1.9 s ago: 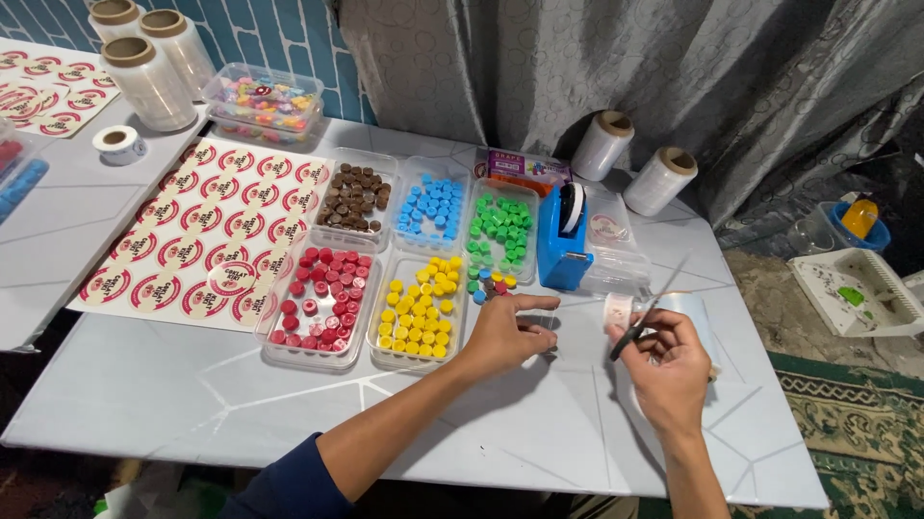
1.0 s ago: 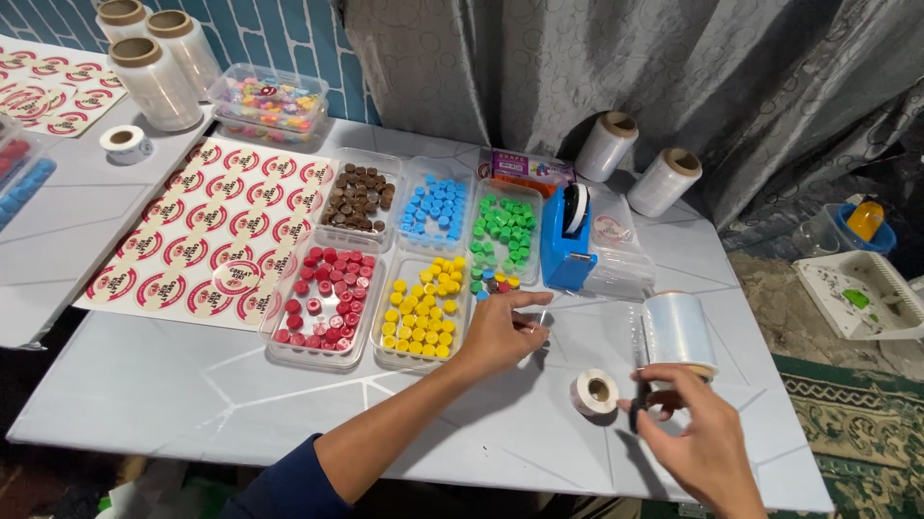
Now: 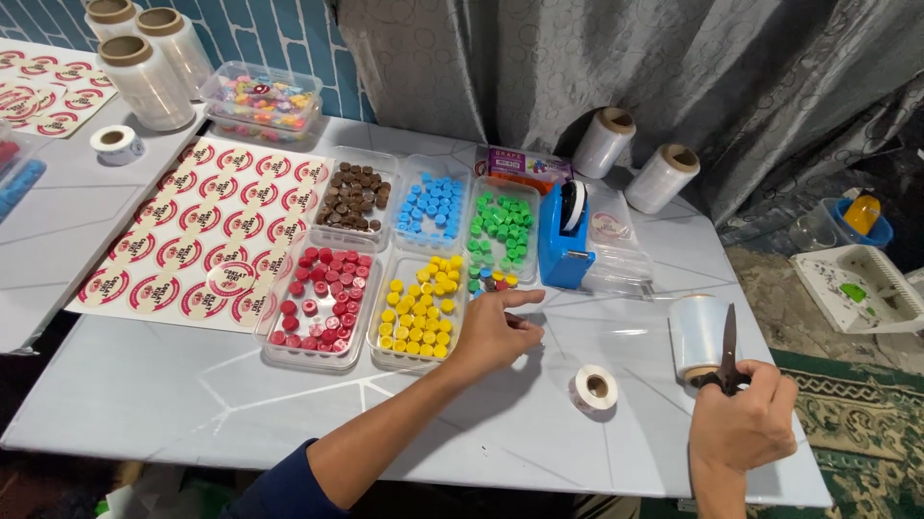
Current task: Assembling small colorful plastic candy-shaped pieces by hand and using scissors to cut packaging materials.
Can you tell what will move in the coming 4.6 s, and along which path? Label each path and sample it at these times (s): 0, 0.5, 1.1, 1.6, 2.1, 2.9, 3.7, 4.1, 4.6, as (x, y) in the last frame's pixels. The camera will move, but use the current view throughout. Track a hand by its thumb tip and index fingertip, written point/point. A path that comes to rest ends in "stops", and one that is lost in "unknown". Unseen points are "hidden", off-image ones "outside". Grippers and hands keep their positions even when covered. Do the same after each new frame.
black-handled scissors: (729, 362) (689, 410) (606, 393) (631, 335) (629, 411) (604, 414) (568, 413) (571, 430) (567, 407)
small white label roll: (595, 388) (595, 388) (586, 382) (624, 335) stops
left hand: (540, 332)/(544, 293) (538, 330)/(542, 290) (532, 329)/(538, 291) (530, 336)/(534, 297) (531, 342)/(530, 298) (531, 341)/(530, 294) (521, 320)/(534, 296) (527, 335)/(530, 293) (533, 340)/(527, 293)
right hand: (747, 394)/(743, 373) (650, 410)/(671, 390) (579, 405)/(598, 411) (600, 366)/(630, 357) (593, 461)/(600, 419) (594, 447)/(582, 429) (565, 426)/(548, 436) (573, 443)/(554, 453) (565, 416)/(544, 426)

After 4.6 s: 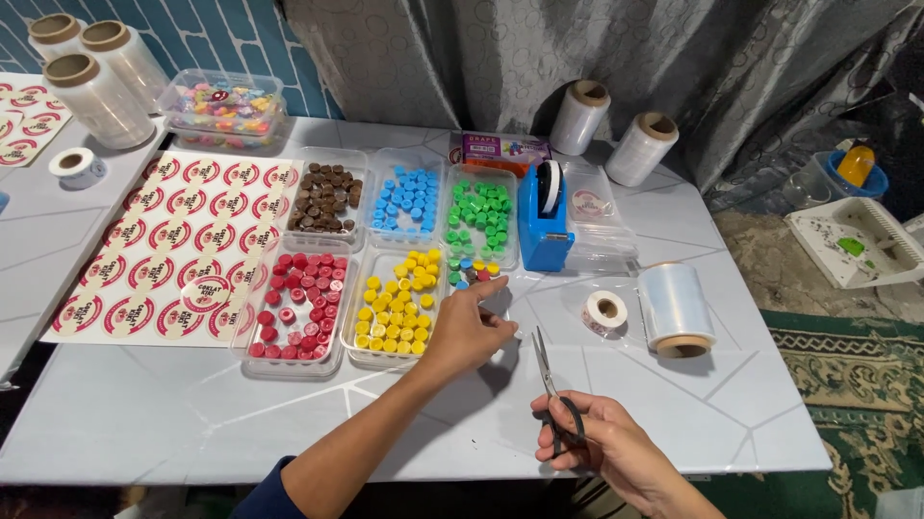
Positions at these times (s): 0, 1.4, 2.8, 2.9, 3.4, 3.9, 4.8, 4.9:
black-handled scissors: (552, 389) (546, 381) (549, 383) (549, 379) (543, 351) stops
right hand: (550, 399)/(531, 411) (540, 391)/(526, 400) (557, 390)/(533, 411) (557, 385)/(534, 404) (549, 354)/(526, 371) (544, 346)/(524, 364) (535, 350)/(521, 360) (533, 351)/(520, 361)

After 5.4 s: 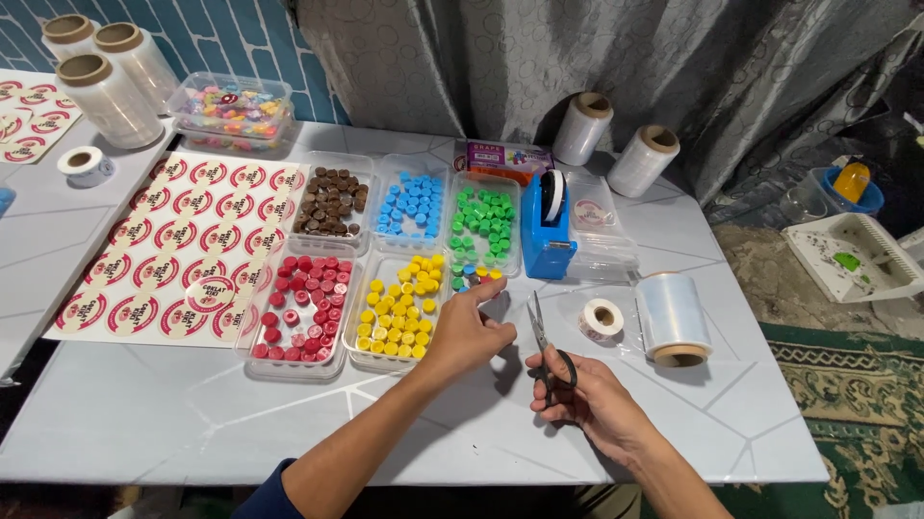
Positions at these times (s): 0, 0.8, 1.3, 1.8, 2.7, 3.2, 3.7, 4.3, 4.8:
black-handled scissors: (543, 346) (538, 328) (540, 338) (555, 375) (528, 371) (528, 369) (531, 363) (545, 369) (542, 370)
left hand: (508, 331)/(507, 282) (504, 333)/(507, 281) (510, 325)/(525, 268) (483, 341)/(511, 290) (483, 356)/(504, 304) (478, 349)/(500, 293) (480, 348)/(502, 312) (480, 350)/(499, 308) (482, 345)/(497, 304)
right hand: (548, 348)/(527, 366) (540, 331)/(523, 344) (538, 357)/(524, 360) (571, 406)/(545, 391) (544, 409)/(516, 385) (543, 406)/(516, 379) (548, 405)/(522, 378) (567, 406)/(538, 387) (560, 403)/(533, 388)

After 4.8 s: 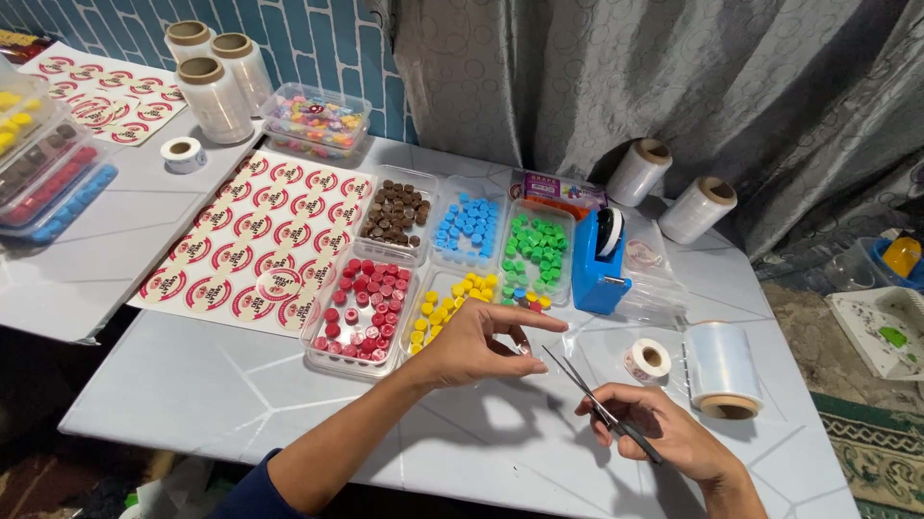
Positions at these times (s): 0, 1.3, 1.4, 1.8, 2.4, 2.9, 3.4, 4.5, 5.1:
black-handled scissors: (593, 399) (624, 298) (620, 295) (603, 299) (652, 372) (599, 385) (592, 384) (586, 374) (570, 355)
left hand: (546, 366)/(563, 328) (553, 403)/(569, 291) (557, 413)/(583, 316) (562, 379)/(585, 352) (549, 365)/(564, 325) (554, 389)/(572, 345) (555, 391)/(573, 346) (547, 363)/(548, 293) (546, 362)/(552, 293)
right hand: (614, 434)/(580, 417) (591, 348)/(602, 318) (587, 341)/(597, 313) (571, 337)/(577, 310) (637, 406)/(630, 388) (609, 434)/(590, 405) (606, 437)/(579, 402) (577, 421)/(584, 383) (560, 387)/(574, 356)

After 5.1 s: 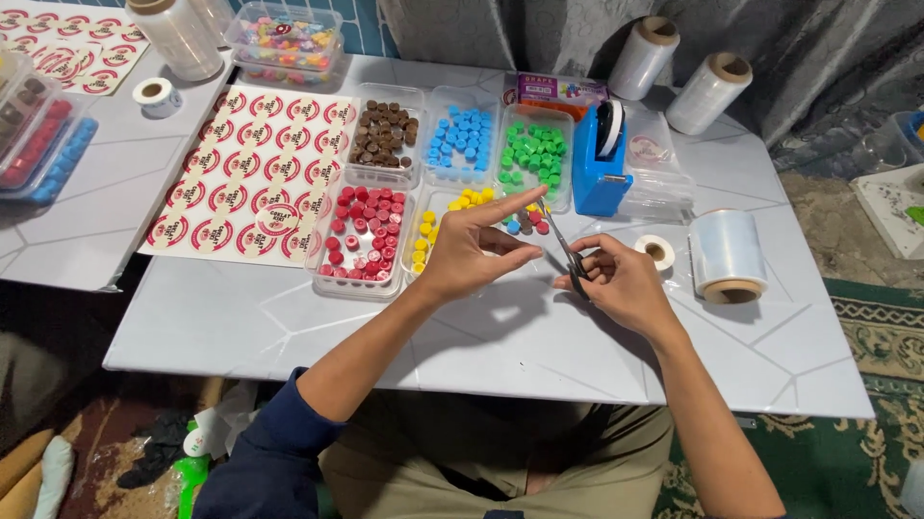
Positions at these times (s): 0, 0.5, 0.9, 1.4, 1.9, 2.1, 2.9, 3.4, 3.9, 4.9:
black-handled scissors: (567, 254) (571, 255) (567, 255) (566, 255) (552, 211) (552, 212) (560, 226) (601, 286) (634, 304) (634, 302)
small piece of clear film: hidden hidden hidden hidden hidden hidden (542, 229) (541, 228) (544, 234) (554, 261)
left hand: (539, 257)/(539, 187) (539, 261)/(544, 195) (538, 260)/(543, 195) (537, 263)/(544, 199) (536, 259)/(544, 195) (535, 261)/(545, 199) (536, 258)/(542, 194) (539, 258)/(538, 198) (536, 264)/(543, 207) (540, 291)/(563, 240)
right hand: (558, 285)/(571, 254) (559, 283)/(575, 253) (558, 282)/(575, 254) (559, 277)/(573, 251) (562, 236)/(560, 208) (564, 243)/(564, 214) (577, 258)/(581, 235) (623, 301)/(631, 300) (658, 327)/(655, 323) (562, 230)/(557, 205)

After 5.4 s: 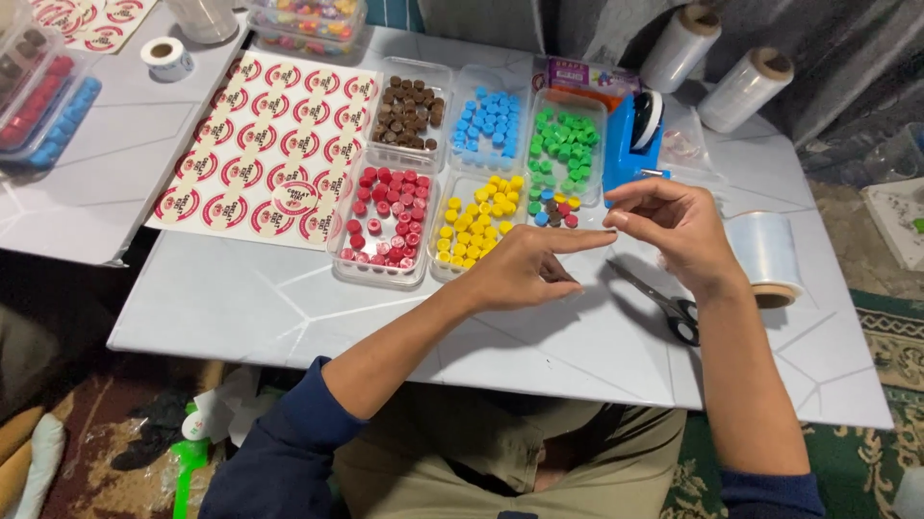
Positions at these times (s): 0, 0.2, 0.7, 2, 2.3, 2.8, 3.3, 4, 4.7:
small piece of clear film: (599, 254) (599, 252) (617, 245) (619, 235) (624, 244) (615, 253) (601, 277) (602, 284) (601, 286)
left hand: (575, 289)/(614, 236) (575, 289)/(615, 235) (583, 300)/(632, 254) (569, 281)/(633, 242) (608, 283)/(635, 240) (604, 251)/(615, 249) (577, 265)/(602, 244) (585, 294)/(598, 266) (575, 288)/(584, 279)
right hand: (609, 223)/(610, 197) (610, 222)/(609, 193) (621, 205)/(626, 183) (622, 211)/(627, 189) (631, 205)/(637, 186) (640, 213)/(642, 196) (630, 293)/(621, 287) (626, 300)/(615, 290) (628, 305)/(617, 292)

